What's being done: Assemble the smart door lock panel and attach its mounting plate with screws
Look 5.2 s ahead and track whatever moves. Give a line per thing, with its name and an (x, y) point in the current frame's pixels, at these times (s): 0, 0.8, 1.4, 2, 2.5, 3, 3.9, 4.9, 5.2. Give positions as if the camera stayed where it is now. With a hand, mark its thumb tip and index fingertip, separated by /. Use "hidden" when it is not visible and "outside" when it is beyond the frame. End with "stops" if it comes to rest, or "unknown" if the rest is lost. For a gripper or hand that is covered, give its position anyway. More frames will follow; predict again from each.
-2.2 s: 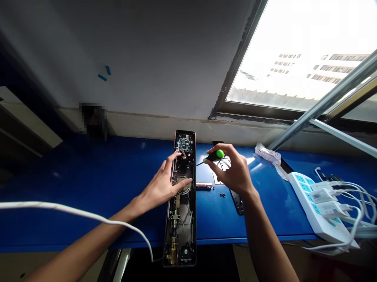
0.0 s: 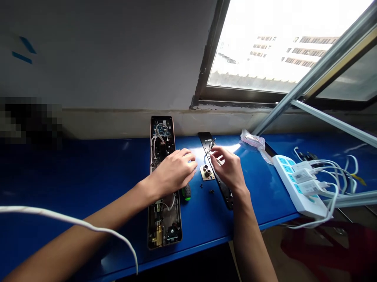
green and black screwdriver: (187, 190) (187, 190) (187, 190) (187, 190) (200, 159) (245, 159) (235, 169) (185, 151) (173, 148)
left hand: (196, 170)/(194, 170) (174, 166)/(180, 161) (150, 170)/(158, 161) (155, 173)/(164, 166) (177, 174)/(186, 170) unknown
right hand: (212, 157)/(210, 153) (193, 169)/(194, 162) (160, 172)/(158, 168) (181, 166)/(183, 166) (196, 161)/(198, 158) (236, 156)/(246, 145) (224, 165)/(230, 151) (183, 141)/(193, 122) (173, 140)/(182, 124)

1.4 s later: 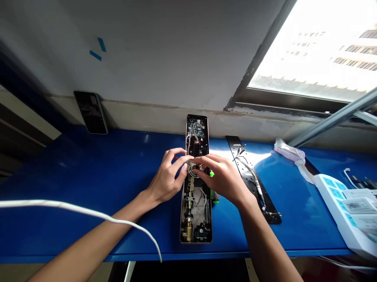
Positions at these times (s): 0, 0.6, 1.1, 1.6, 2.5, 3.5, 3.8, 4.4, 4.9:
green and black screwdriver: (214, 190) (214, 190) (237, 163) (304, 173) (291, 182) (268, 156) (242, 151) (247, 154) (249, 156)
left hand: (186, 166)/(193, 158) (190, 169)/(199, 164) (213, 175)/(222, 173) unknown
right hand: (195, 169)/(192, 165) (215, 167)/(217, 168) (232, 164)/(233, 162) (287, 167)/(303, 157) (269, 175)/(281, 160) (245, 144)/(269, 126) (229, 142)/(247, 126) (236, 143)/(255, 130) (237, 143)/(257, 131)

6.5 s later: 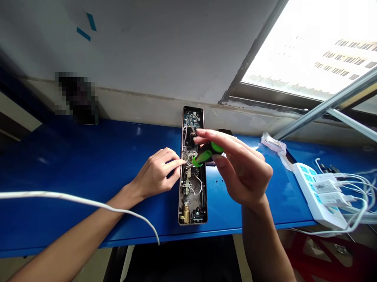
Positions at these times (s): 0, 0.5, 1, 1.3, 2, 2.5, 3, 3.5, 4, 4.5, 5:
green and black screwdriver: (204, 155) (204, 160) (199, 158) (200, 161) (198, 152) (239, 149) (253, 164) (266, 162) (264, 152) (265, 153) (244, 149)
left hand: (179, 166)/(185, 165) (179, 166)/(184, 167) (179, 166)/(184, 166) (180, 167)/(185, 166) (180, 166)/(185, 165) (185, 164)/(193, 162) (218, 177)/(220, 178) (207, 176)/(218, 172) (203, 179)/(204, 174) (204, 178)/(206, 176) (201, 177)/(204, 164)
right hand: (214, 159)/(208, 137) (202, 163)/(202, 144) (200, 160)/(195, 138) (193, 164)/(195, 144) (196, 160)/(188, 134) (222, 152)/(248, 124) (243, 164)/(251, 149) (251, 161)/(275, 144) (245, 152)/(289, 127) (247, 153)/(291, 128) (229, 150)/(256, 130)

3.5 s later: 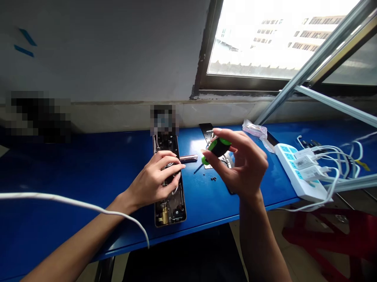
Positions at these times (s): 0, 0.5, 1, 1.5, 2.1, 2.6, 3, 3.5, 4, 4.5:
green and black screwdriver: (214, 151) (187, 143) (189, 144) (186, 142) (182, 145) (176, 148) (177, 149) (182, 147) (178, 143) (178, 148)
left hand: (178, 174)/(188, 168) (175, 178)/(175, 173) (175, 177)/(175, 175) (174, 176)/(175, 163) (174, 177)/(176, 165) stops
right hand: (206, 153)/(214, 132) (181, 146)/(192, 114) (182, 147)/(197, 115) (179, 145)/(186, 122) (174, 147)/(179, 125) (186, 147)/(176, 125) (186, 149)/(179, 128) (189, 146)/(183, 127) (186, 144)/(178, 119) (178, 148)/(174, 129)

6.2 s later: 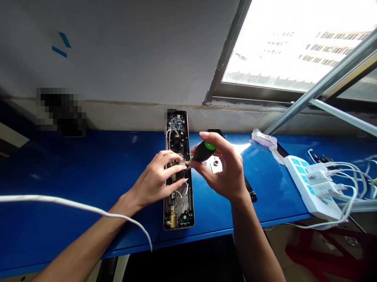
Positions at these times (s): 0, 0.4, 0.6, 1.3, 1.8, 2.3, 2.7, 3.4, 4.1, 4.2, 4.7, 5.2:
green and black screwdriver: (202, 153) (252, 157) (256, 160) hidden hidden (160, 136) hidden hidden hidden hidden hidden hidden
left hand: (184, 178)/(186, 170) (206, 184)/(209, 174) (211, 186)/(211, 180) (193, 181)/(199, 171) (174, 174)/(178, 172) (177, 178)/(175, 171) (175, 180)/(175, 168) (173, 177)/(174, 164) stops
right hand: (193, 164)/(203, 136) (229, 162)/(239, 139) (231, 165)/(239, 144) (225, 155)/(257, 124) (191, 146)/(216, 110) (187, 150)/(209, 120) (167, 159)/(171, 128) (187, 144)/(179, 118) (184, 146)/(171, 123) (177, 150)/(171, 127) (184, 144)/(168, 119) (176, 152)/(166, 125)

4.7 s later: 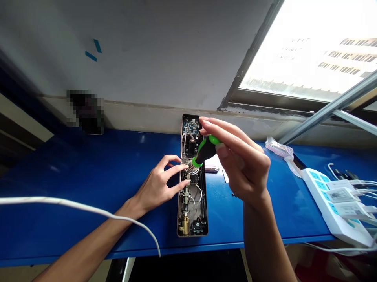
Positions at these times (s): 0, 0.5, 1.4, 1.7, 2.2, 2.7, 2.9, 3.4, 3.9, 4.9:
green and black screwdriver: hidden hidden hidden (258, 153) (233, 168) (225, 180) stops
small square metal plate: hidden hidden (230, 174) (230, 174) (230, 174) (230, 174) (230, 174) (233, 170) (198, 171) hidden
left hand: (187, 181)/(188, 167) (186, 179)/(188, 166) (186, 180)/(188, 164) (191, 181)/(196, 169) (208, 177)/(214, 167) (215, 171)/(214, 170) (220, 174)/(217, 173) (221, 173)/(223, 171) (177, 156)/(191, 151) (215, 168)/(219, 169)
right hand: (215, 151)/(206, 127) (205, 159)/(205, 133) (225, 151)/(248, 129) (238, 150)/(257, 136) (222, 167)/(225, 168) (215, 173)/(218, 174) (232, 168)/(231, 166) (235, 166)/(230, 161) (199, 167)/(196, 159) (225, 166)/(225, 167)

